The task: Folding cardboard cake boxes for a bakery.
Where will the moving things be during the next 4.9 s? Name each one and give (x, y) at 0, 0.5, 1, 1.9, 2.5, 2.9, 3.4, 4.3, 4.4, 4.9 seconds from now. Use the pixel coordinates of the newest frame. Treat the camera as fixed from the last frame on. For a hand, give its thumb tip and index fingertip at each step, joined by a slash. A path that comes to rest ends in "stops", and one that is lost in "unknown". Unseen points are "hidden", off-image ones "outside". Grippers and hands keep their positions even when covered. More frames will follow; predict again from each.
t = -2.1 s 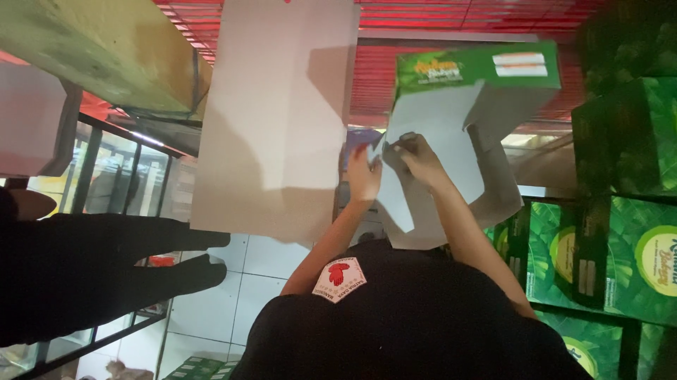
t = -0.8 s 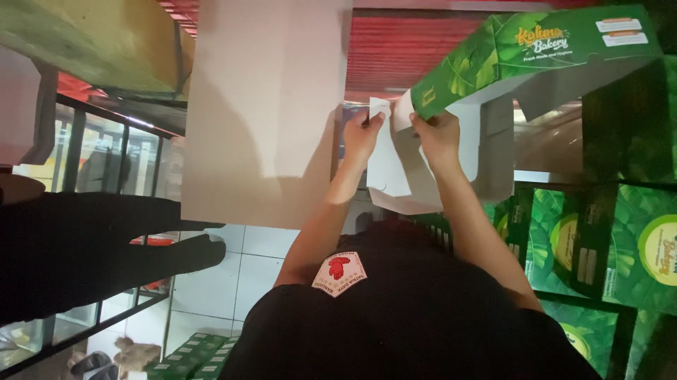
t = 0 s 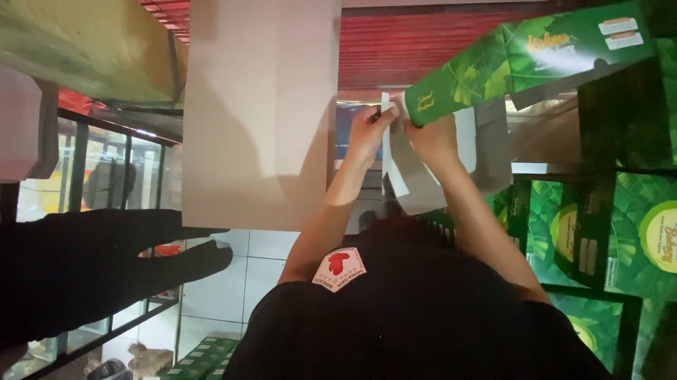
green Kaluna Bakery cake box: (487, 106) (484, 102) (473, 96) (452, 91) (462, 91) (459, 93) (460, 90) (459, 113) (463, 121) (455, 128)
left hand: (393, 111)/(396, 112) (388, 111)/(385, 110) (387, 109)/(384, 108) (374, 95)/(374, 92) (381, 136)/(378, 135) (384, 142)/(382, 139) (384, 144)/(388, 142) (379, 166)/(379, 166) (376, 164)/(375, 163) (373, 168)/(366, 163)
right hand: (407, 121)/(412, 113) (404, 117)/(404, 110) (397, 101)/(393, 101) (387, 180)/(385, 172) (399, 161)/(393, 150) (410, 158)/(402, 141) (407, 167)/(391, 142) (383, 169)/(387, 175) (385, 167)/(381, 169) (374, 169)/(371, 168)

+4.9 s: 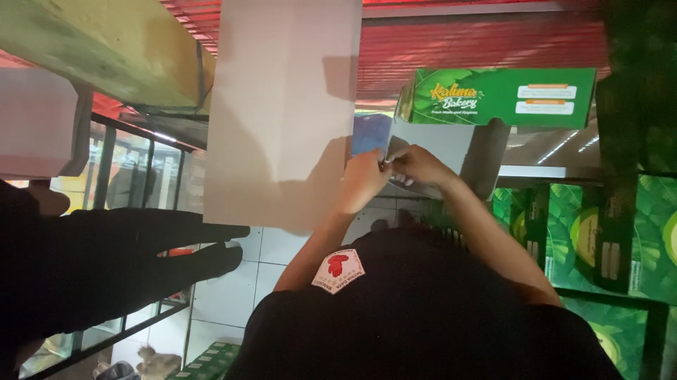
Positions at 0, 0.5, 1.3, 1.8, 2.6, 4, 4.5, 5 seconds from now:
green Kaluna Bakery cake box: (471, 129) (472, 117) (436, 130) (429, 129) (430, 128) (673, 103) hidden hidden
left hand: (389, 167)/(382, 162) (412, 122)/(389, 92) (381, 106)/(387, 81) (359, 96)/(355, 88) (382, 131)/(380, 129) (383, 153)/(365, 124) (351, 166)/(323, 142) (348, 166)/(324, 143)
right hand: (389, 168)/(387, 167) (506, 138)/(532, 132) (498, 99)/(489, 100) (508, 127)/(515, 102) (463, 149)/(486, 124) (658, 183)/(671, 176) unknown

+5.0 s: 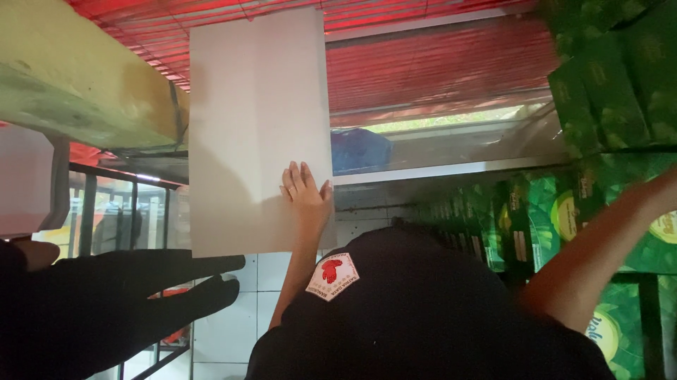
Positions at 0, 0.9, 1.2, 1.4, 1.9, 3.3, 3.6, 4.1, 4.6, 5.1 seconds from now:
bunch of flat cardboard box blanks: (261, 133) (261, 133) (261, 133) (261, 133) (261, 133) (261, 140) (252, 134) (228, 151) (367, 144) (356, 140)
left hand: (329, 184)/(303, 164) (323, 164)/(299, 146) (323, 132)/(296, 114) (319, 128)/(294, 113) (315, 126)/(301, 116) (315, 116)/(316, 117) (262, 110)/(259, 108) (227, 104)/(220, 67) (366, 198)/(372, 181) (440, 157)/(434, 125)
right hand: (668, 146)/outside (405, 149)/(415, 127) (406, 147)/(415, 127) (406, 147)/(414, 126) (406, 148)/(414, 127) (409, 148)/(417, 128) (409, 150)/(417, 129) (411, 149)/(418, 130) (520, 142)/(489, 130) (492, 162)/(488, 164)

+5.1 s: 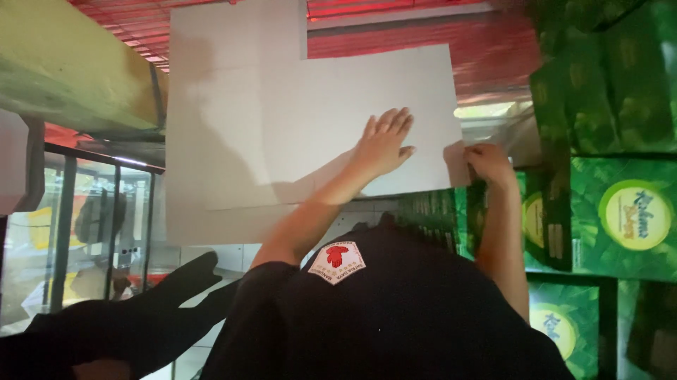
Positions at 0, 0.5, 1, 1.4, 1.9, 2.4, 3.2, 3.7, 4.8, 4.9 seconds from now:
bunch of flat cardboard box blanks: (330, 129) (329, 123) (317, 123) (313, 125) (311, 126) (307, 126) (321, 123) (321, 127) (325, 126) (326, 125)
left hand: (413, 150)/(409, 117) (424, 137)/(423, 105) (419, 137)/(420, 109) (389, 153)/(395, 130) (230, 125)/(197, 127) (213, 122)/(207, 117) (233, 115)/(224, 101) (248, 124)/(226, 104) (210, 140)/(214, 141) (210, 139)/(215, 138)
right hand: (467, 157)/(464, 159) (437, 116)/(444, 105) (410, 106)/(426, 79) (379, 117)/(412, 87) (378, 120)/(412, 90) (378, 120)/(411, 88) (408, 87)/(407, 86) (375, 90)/(396, 61) (440, 107)/(443, 104) (440, 108)/(441, 101)

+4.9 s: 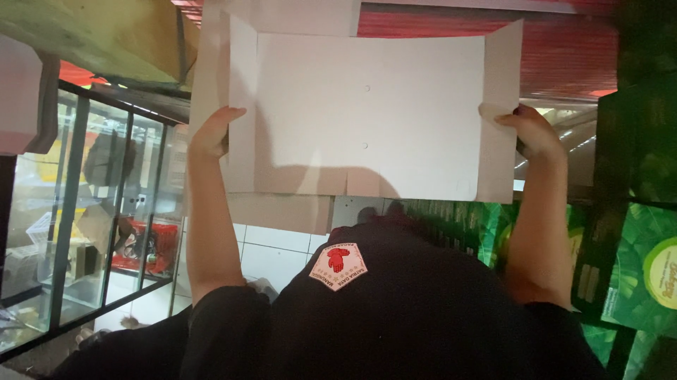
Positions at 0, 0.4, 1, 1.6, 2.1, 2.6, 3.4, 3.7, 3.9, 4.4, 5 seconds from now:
bunch of flat cardboard box blanks: (370, 116) (375, 112) (376, 111) (385, 113) (383, 107) (362, 103) (313, 100) (313, 105) (312, 107) (315, 96) (380, 116)
left hand: (240, 110)/(244, 109) (293, 109)/(268, 83) (256, 108)/(237, 89) (387, 126)/(381, 95) (379, 121)/(378, 92) (380, 118)/(378, 89) (347, 106)/(340, 77) (319, 107)/(308, 81) (316, 98)/(303, 71) (254, 99)/(236, 77) (323, 129)/(314, 101)
right hand: (498, 116)/(499, 106) (471, 103)/(481, 79) (498, 113)/(498, 102) (494, 123)/(490, 117) (471, 113)/(482, 106) (410, 96)/(416, 76) (334, 101)/(342, 70) (324, 108)/(330, 77) (323, 110)/(330, 79) (486, 77)/(470, 68) (545, 116)/(554, 106)

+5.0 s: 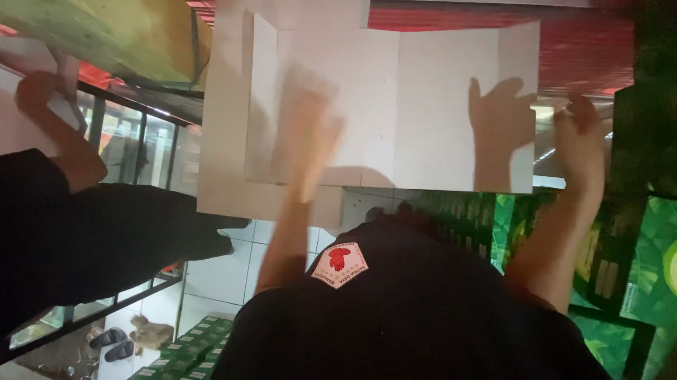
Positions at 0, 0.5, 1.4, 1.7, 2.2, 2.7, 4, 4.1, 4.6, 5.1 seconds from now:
bunch of flat cardboard box blanks: (395, 108) (389, 106) (443, 92) (446, 104) (450, 100) (455, 100) (459, 112) (427, 114) (394, 118) (375, 136)
left hand: (337, 121)/(329, 92) (250, 103)/(262, 110) (391, 101)/(366, 74) (403, 106)/(376, 76) (414, 109)/(387, 75) (405, 63)/(391, 37) (376, 124)/(370, 104) (302, 121)/(311, 111) (299, 97)/(250, 80) (313, 83)/(292, 54)
right hand: (564, 105)/(572, 97) (381, 127)/(370, 110) (385, 132)/(379, 104) (391, 132)/(388, 105) (407, 138)/(410, 113) (418, 150)/(427, 128) (384, 160)/(385, 137) (354, 172)/(348, 143) (496, 83)/(503, 69) (498, 109)/(534, 67)

